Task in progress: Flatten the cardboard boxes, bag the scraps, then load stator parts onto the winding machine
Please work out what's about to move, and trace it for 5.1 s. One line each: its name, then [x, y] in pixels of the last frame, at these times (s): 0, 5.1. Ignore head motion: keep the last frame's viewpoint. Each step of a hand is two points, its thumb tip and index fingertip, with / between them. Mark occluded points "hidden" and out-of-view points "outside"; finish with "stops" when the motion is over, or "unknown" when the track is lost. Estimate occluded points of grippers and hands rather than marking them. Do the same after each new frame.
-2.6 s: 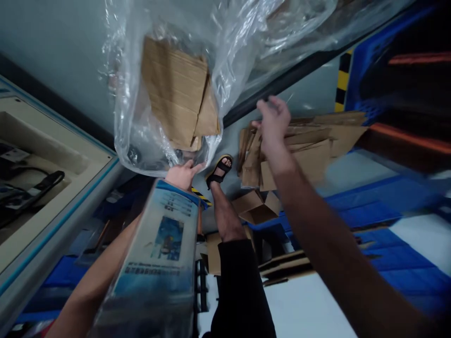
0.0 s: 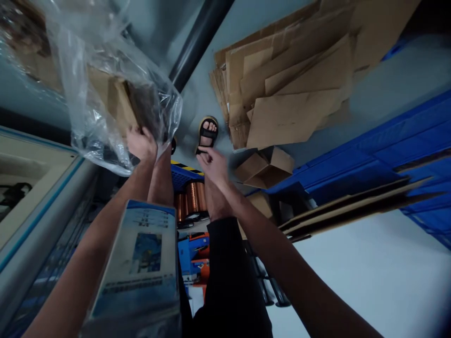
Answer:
clear plastic bag: [120, 108] [175, 110]
bundle of brown paper sheets: [120, 105] [174, 132]
left hand: [144, 127]/[140, 128] [140, 144]/[138, 145]
right hand: [197, 154]/[197, 147] [204, 123]/[207, 123]

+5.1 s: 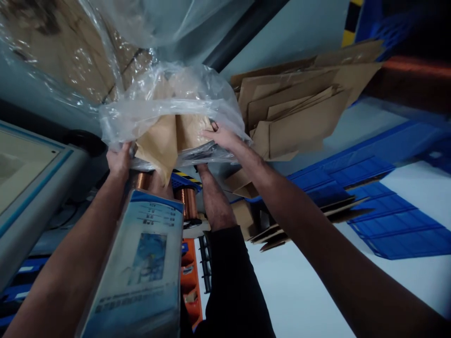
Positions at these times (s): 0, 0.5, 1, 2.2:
clear plastic bag: [173, 113] [160, 98] [172, 93] [173, 86]
bundle of brown paper sheets: [169, 134] [163, 119] [173, 104] [166, 102]
left hand: [129, 142]/[126, 142] [195, 161]/[160, 108] [198, 132]/[179, 105] [188, 110]/[180, 109]
right hand: [201, 131]/[204, 130] [178, 115]/[188, 133] unknown

